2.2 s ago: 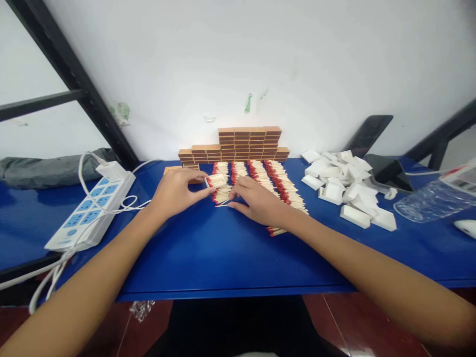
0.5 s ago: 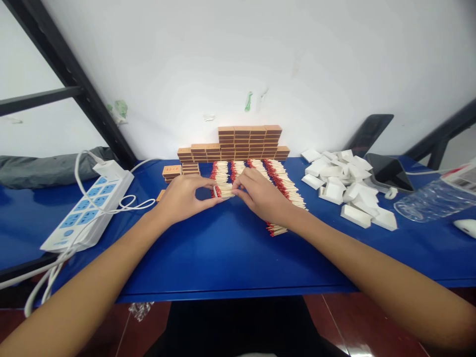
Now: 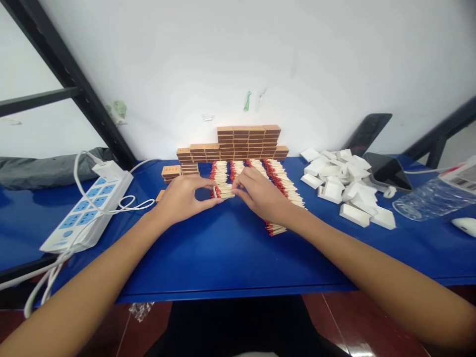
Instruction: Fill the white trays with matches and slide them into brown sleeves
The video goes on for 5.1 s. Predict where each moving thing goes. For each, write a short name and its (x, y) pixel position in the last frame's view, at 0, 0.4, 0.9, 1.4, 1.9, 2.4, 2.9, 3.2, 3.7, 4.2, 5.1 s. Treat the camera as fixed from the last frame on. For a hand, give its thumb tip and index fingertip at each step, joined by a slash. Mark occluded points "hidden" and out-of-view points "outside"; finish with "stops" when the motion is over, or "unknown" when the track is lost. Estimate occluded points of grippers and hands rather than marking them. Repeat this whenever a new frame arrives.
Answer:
white cardboard tray: (224, 190) (224, 191) (225, 191) (225, 191) (225, 188) (230, 190) (236, 178) (236, 178) (237, 175) (232, 184) (233, 185)
brown matchbox sleeve: hidden hidden hidden hidden hidden hidden hidden (187, 170) (213, 186) (212, 189) (213, 185)
left hand: (222, 199)/(219, 189) (222, 200)/(219, 189) (223, 200)/(219, 189) (223, 200)/(221, 189) (222, 196)/(219, 186) (221, 198)/(216, 176) (194, 179)/(193, 169) (192, 182)/(191, 176) (215, 181)/(214, 181) (219, 181)/(218, 184) (222, 200)/(220, 179)
right hand: (234, 189)/(235, 193) (234, 188)/(236, 193) (235, 189)/(236, 193) (233, 189)/(228, 188) (231, 196)/(221, 180) (230, 197)/(229, 186) (236, 187)/(240, 177) (236, 188)/(241, 179) (236, 185)/(239, 171) (234, 195)/(232, 180) (234, 194)/(232, 180)

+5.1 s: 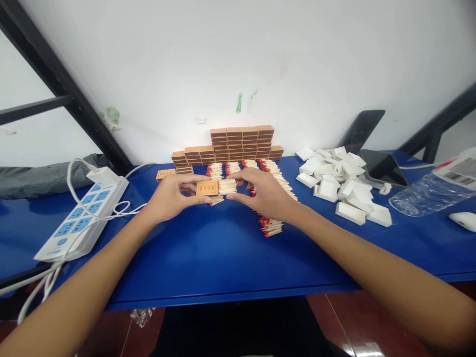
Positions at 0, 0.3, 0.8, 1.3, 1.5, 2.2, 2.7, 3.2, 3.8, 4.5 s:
white cardboard tray: (227, 186) (228, 187) (233, 190) (233, 190) (231, 190) (194, 197) (171, 201) (168, 198) (167, 197) hidden
brown matchbox sleeve: (207, 187) (208, 188) (213, 191) (214, 192) (215, 191) (187, 177) (161, 198) (159, 196) (154, 196) (154, 196)
left hand: (215, 202)/(214, 181) (215, 203)/(214, 182) (218, 204)/(215, 183) (219, 205)/(216, 183) (221, 203)/(217, 184) (196, 189)/(191, 173) (162, 207)/(168, 193) (166, 208)/(169, 194) (166, 170)/(161, 165) (180, 168)/(182, 164)
right hand: (228, 196)/(226, 182) (228, 195)/(226, 182) (226, 193)/(227, 188) (226, 186)/(227, 190) (227, 183)/(221, 183) (226, 191)/(222, 168) (232, 182)/(229, 180) (232, 181)/(232, 185) (248, 168)/(248, 173) (304, 173)/(312, 156)

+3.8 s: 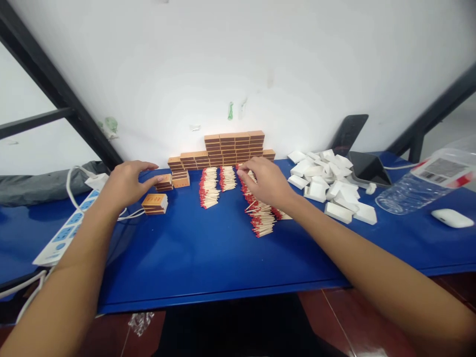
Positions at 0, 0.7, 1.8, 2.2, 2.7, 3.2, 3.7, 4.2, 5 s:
white cardboard tray: (300, 169) (302, 166) (220, 192) (210, 196) (197, 186) (202, 194) (211, 202) stops
left hand: (162, 175)/(158, 171) (175, 174)/(177, 170) (212, 202)/(214, 179) (209, 202)/(211, 189) (194, 191)/(195, 183) (203, 201)/(200, 190) (212, 211)/(212, 197) stops
right hand: (240, 171)/(240, 177) (295, 175)/(302, 159) (223, 182)/(235, 202) (216, 182)/(224, 209) (218, 205)/(219, 207) (225, 200)/(229, 203) (223, 202)/(224, 204) stops

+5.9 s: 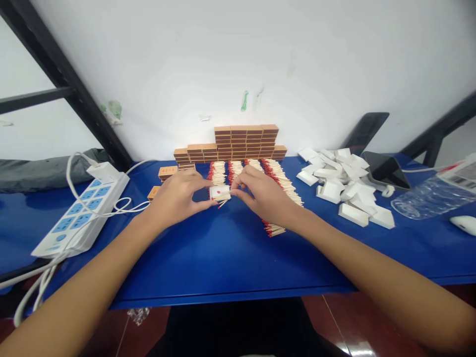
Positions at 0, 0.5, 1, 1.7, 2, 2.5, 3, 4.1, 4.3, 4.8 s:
white cardboard tray: (219, 192) (208, 180) (212, 187) (207, 179) (208, 181) (209, 182) (214, 188) (208, 180) (209, 184) (218, 190)
red-tipped match: hidden hidden hidden hidden hidden hidden (219, 201) (219, 204) (222, 191) (219, 189)
left hand: (217, 201)/(215, 188) (204, 187)/(201, 178) (209, 194)/(206, 183) (205, 186)/(201, 179) (205, 188)/(202, 179) (205, 190)/(203, 180) (211, 196)/(207, 185) (205, 187)/(200, 179) (208, 192)/(204, 181) (217, 198)/(213, 187)
right hand: (232, 191)/(233, 194) (228, 201)/(227, 202) (232, 200)/(233, 205) (228, 203)/(227, 201) (227, 202)/(228, 205) (224, 201)/(224, 203) (227, 192)/(229, 196) (228, 201)/(230, 205) (231, 192)/(232, 195) (229, 189)/(228, 194)

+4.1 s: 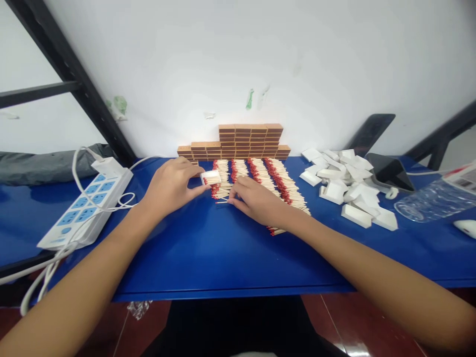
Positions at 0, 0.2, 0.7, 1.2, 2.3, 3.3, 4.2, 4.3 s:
white cardboard tray: (211, 178) (213, 182) (221, 187) (213, 178) (211, 177) (213, 181) (219, 183) (215, 178)
red-tipped match: (222, 201) (225, 188) (223, 186) hidden hidden hidden hidden hidden
red-tipped match: hidden hidden hidden hidden hidden (220, 203) (223, 185) hidden
left hand: (208, 184)/(204, 176) (211, 190)/(207, 178) (220, 196)/(216, 184) (209, 186)/(206, 176) (208, 184)/(205, 175) (209, 187)/(207, 177) (216, 190)/(212, 179) (211, 186)/(209, 176)
right hand: (231, 199)/(233, 203) (234, 190)/(235, 193) (233, 186)/(231, 191) (230, 196)/(227, 198) (227, 193)/(225, 194) (228, 202)/(228, 205) (232, 186)/(232, 190) (228, 195)/(228, 197)

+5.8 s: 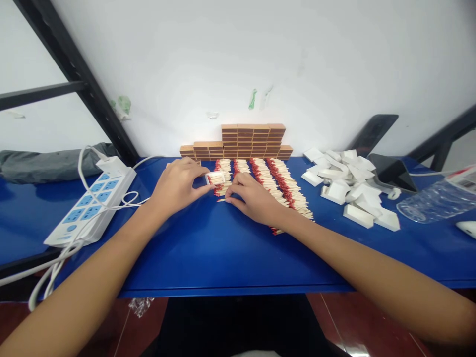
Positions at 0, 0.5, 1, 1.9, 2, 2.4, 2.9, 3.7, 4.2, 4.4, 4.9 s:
white cardboard tray: (216, 178) (219, 182) (232, 189) (219, 177) (220, 178) (218, 177) (218, 181) (217, 179) (229, 188) (226, 187) (217, 178)
red-tipped match: (221, 200) (223, 206) (233, 183) hidden hidden hidden hidden hidden hidden hidden hidden
left hand: (211, 184)/(210, 176) (215, 188)/(213, 178) (230, 199)/(226, 185) (215, 184)/(213, 175) (215, 184)/(213, 175) (214, 184)/(212, 175) (215, 187)/(213, 178) (214, 186)/(211, 177) (227, 196)/(222, 183) (225, 195)/(221, 184) (213, 184)/(210, 177)
right hand: (229, 197)/(227, 201) (227, 203)/(231, 205) (235, 183)/(240, 186) (229, 196)/(232, 197) (230, 196)/(231, 198) (230, 195)/(231, 199) (232, 193)/(233, 197) (231, 196)/(231, 198) (233, 185)/(234, 189) (234, 183)/(234, 188) (230, 194)/(229, 198)

